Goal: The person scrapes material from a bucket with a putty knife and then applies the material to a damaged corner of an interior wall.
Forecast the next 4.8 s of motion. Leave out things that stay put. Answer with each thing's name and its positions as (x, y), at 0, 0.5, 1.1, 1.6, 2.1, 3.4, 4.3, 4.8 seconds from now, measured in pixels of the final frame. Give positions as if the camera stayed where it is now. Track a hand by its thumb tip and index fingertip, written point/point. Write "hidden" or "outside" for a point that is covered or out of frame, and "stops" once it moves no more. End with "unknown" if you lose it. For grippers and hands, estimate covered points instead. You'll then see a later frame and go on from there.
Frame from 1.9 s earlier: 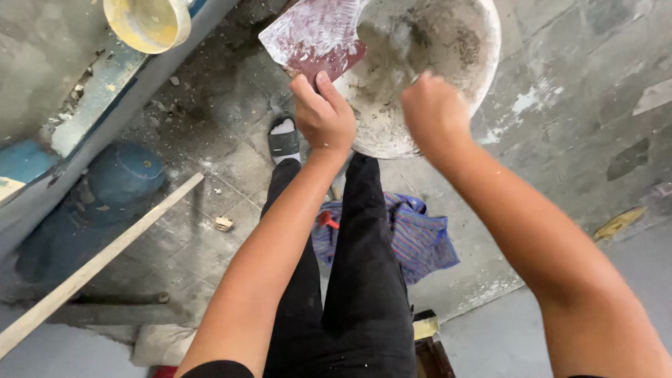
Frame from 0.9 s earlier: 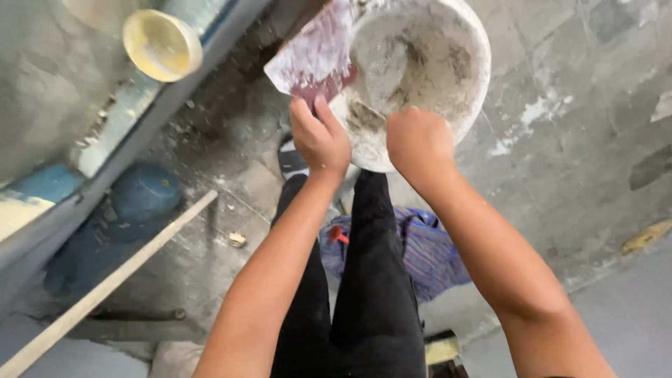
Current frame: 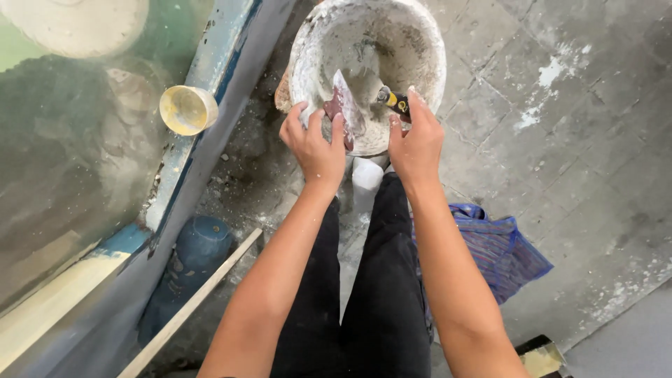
white plaster-crusted bucket: (368, 76) (368, 76) outside (228, 48) (324, 118) (333, 127) (352, 71) (359, 51)
putty knife with black and yellow handle: (384, 96) (372, 98) (335, 61) (313, 108) (349, 156) (349, 147) (368, 96) (375, 85)
maroon flat plastic scraper: (342, 108) (317, 97) (269, 77) (250, 101) (292, 124) (300, 100) (300, 68) (308, 55)
brown woven-pattern plastic stool: (285, 90) (285, 90) (183, 33) (195, 14) (244, 95) (301, 167) (262, 94) (255, 77)
left hand: (340, 119)/(325, 115) (258, 122)/(258, 115) (227, 93)/(236, 78) (178, 94)/(165, 74) (241, 111)/(223, 94) (272, 98)/(246, 73) (270, 87)/(234, 77) (282, 74)/(245, 55)
right hand: (393, 118)/(408, 92) (421, 113)/(434, 91) outside (319, 45)/(309, 23) unknown

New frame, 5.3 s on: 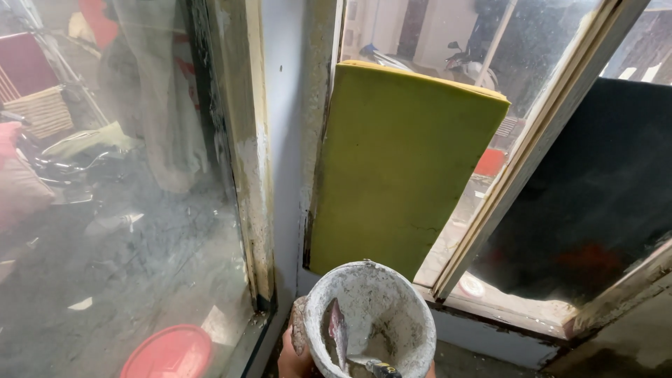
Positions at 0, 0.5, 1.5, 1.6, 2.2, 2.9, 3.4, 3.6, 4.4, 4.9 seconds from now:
white plaster-crusted bucket: (370, 323) (366, 323) (384, 318) (385, 320) (377, 315) (365, 313) stops
putty knife with black and yellow handle: (376, 367) (378, 365) (417, 376) outside (418, 376) (404, 366) (404, 360) (401, 351) (401, 344) (401, 361)
maroon flat plastic scraper: (337, 332) (337, 338) (363, 332) (363, 332) (357, 330) (353, 322) (353, 322) (353, 322) (349, 324) (339, 316)
brown woven-pattern plastic stool: (300, 325) (300, 337) (330, 321) (330, 322) (332, 315) (324, 319) stops
left hand: (313, 334)/(292, 324) (321, 337)/(310, 330) (350, 359)/(332, 357) (349, 362)/(333, 360) (343, 359)/(335, 358) (335, 360)/(334, 359) (358, 348)/(341, 344) (356, 341)/(348, 337) (347, 350)/(341, 345) (339, 336)/(332, 333)

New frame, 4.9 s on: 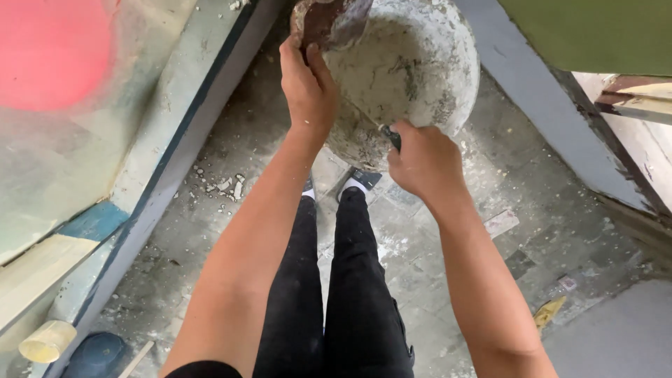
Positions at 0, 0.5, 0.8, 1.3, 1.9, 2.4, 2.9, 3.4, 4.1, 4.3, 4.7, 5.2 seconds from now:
white plaster-crusted bucket: (391, 76) (391, 76) (391, 76) (391, 76) (391, 76) (391, 76) (391, 76) (391, 76) (391, 76) (391, 76) (391, 76) (402, 58)
putty knife with black and yellow handle: (382, 128) (411, 104) (385, 100) (381, 103) (403, 130) (444, 159) (415, 169) (413, 172) (413, 183) (435, 176) (413, 138) (398, 119)
maroon flat plastic scraper: (334, 21) (331, 23) (338, 27) (340, 31) (323, 33) (365, 86) (374, 82) (371, 79) (352, 68) (346, 68) (352, 88) (341, 102)
left hand: (313, 50)/(303, 36) (313, 53)/(305, 40) (318, 61)/(312, 48) (313, 63)/(306, 48) (295, 64)/(288, 57) (334, 94)/(328, 88) (334, 86)/(335, 81) (331, 86)/(334, 82) (312, 82)/(313, 76) (308, 84)/(307, 76) (313, 102)/(314, 94) (304, 104)/(307, 100)
right hand: (397, 154)/(398, 133) (414, 122)/(422, 110) (386, 109)/(394, 105) (384, 118)/(393, 100) (418, 141)/(418, 126) (455, 180)/(464, 165) (425, 186)/(427, 185) (420, 189)/(424, 188) (410, 195)/(420, 196) (422, 188)/(435, 186) (422, 150)/(425, 158) (419, 118)/(417, 129)

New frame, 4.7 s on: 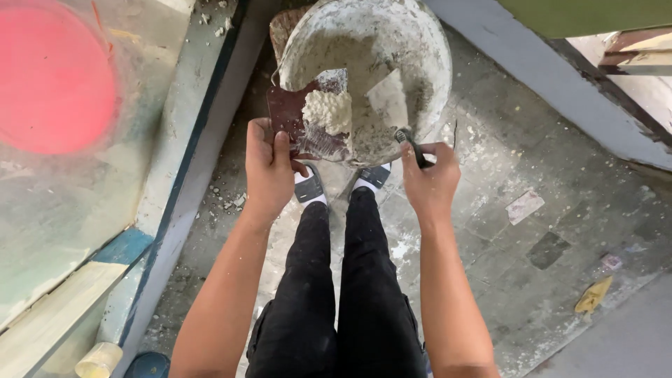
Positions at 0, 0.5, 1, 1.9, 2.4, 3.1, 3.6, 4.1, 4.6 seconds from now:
white plaster-crusted bucket: (365, 78) (358, 65) (392, 101) (425, 119) (407, 124) (507, 220) (507, 220) hidden hidden
putty knife with black and yellow handle: (401, 132) (383, 116) (396, 153) (413, 143) (402, 152) (450, 166) (535, 157) (559, 136) (530, 151)
maroon flat plastic scraper: (312, 116) (308, 129) (328, 140) (350, 151) (346, 163) (342, 164) (381, 103) (408, 42) (417, 28)
left hand: (283, 135)/(283, 127) (278, 138)/(279, 133) (296, 148)/(297, 141) (322, 163)/(321, 155) (321, 174)/(319, 159) (305, 166)/(307, 157) (316, 136)/(319, 120) (331, 71)/(332, 43) (353, 61)/(346, 32)
right hand: (409, 145)/(416, 151) (400, 111)/(403, 122) (412, 162)/(410, 172) (413, 152)/(407, 156) (411, 153)/(399, 154) (439, 184)/(426, 181) (513, 196)/(487, 198) (535, 174)/(501, 162) (520, 189)/(484, 169)

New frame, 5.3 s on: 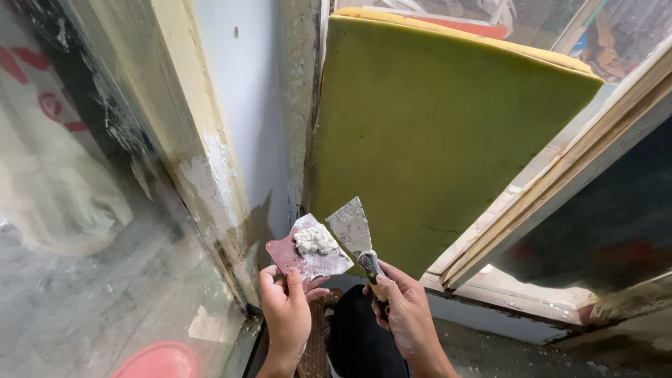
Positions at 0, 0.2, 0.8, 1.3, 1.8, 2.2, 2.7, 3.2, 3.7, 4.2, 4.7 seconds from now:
putty knife with black and yellow handle: (364, 254) (363, 254) (358, 247) (357, 250) (364, 255) (365, 260) (354, 300) (363, 295) (398, 294) (420, 295) (439, 309)
maroon flat plastic scraper: (309, 250) (307, 253) (304, 245) (300, 241) (314, 242) (310, 246) (287, 313) (318, 327) (318, 309) (279, 294) (273, 298)
left hand: (293, 269)/(291, 266) (291, 272)/(289, 268) (288, 264)/(286, 262) (284, 259)/(283, 256) (297, 256)/(293, 255) (292, 263)/(287, 258) (266, 333)/(265, 330) (296, 344)/(296, 345) (295, 333)/(295, 330) (267, 329)/(262, 323) (258, 333)/(255, 332)
right hand: (379, 279)/(369, 261) (374, 281)/(371, 259) (368, 278)/(371, 252) (366, 282)/(370, 255) (373, 286)/(377, 260) (376, 296)/(380, 269) (371, 318)/(371, 297) (381, 314)/(385, 295) (424, 296)/(413, 286) (452, 298)/(443, 288) (467, 307)/(459, 292)

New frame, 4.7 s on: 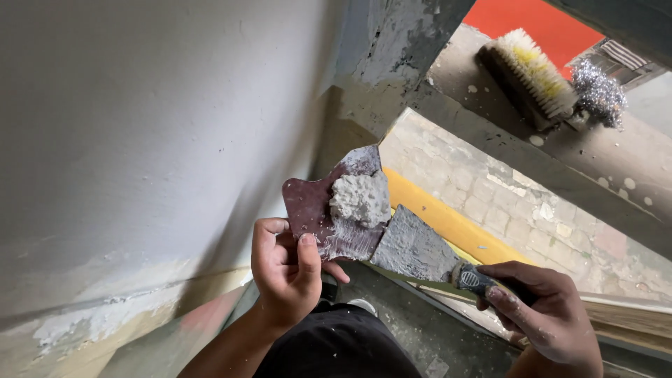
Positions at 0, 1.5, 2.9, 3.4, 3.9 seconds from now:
putty knife with black and yellow handle: (457, 273) (453, 252) (556, 221) (569, 44) hidden
maroon flat plastic scraper: (338, 206) (360, 192) (308, 207) (206, 126) (188, 106)
left hand: (312, 235)/(301, 229) (339, 225)/(327, 218) (245, 246)/(234, 226) (128, 173)/(128, 159) (114, 152)/(116, 134)
right hand: (493, 288)/(481, 269) (488, 270)/(472, 254) (576, 295)/(630, 245) (587, 168)/(670, 80) unknown

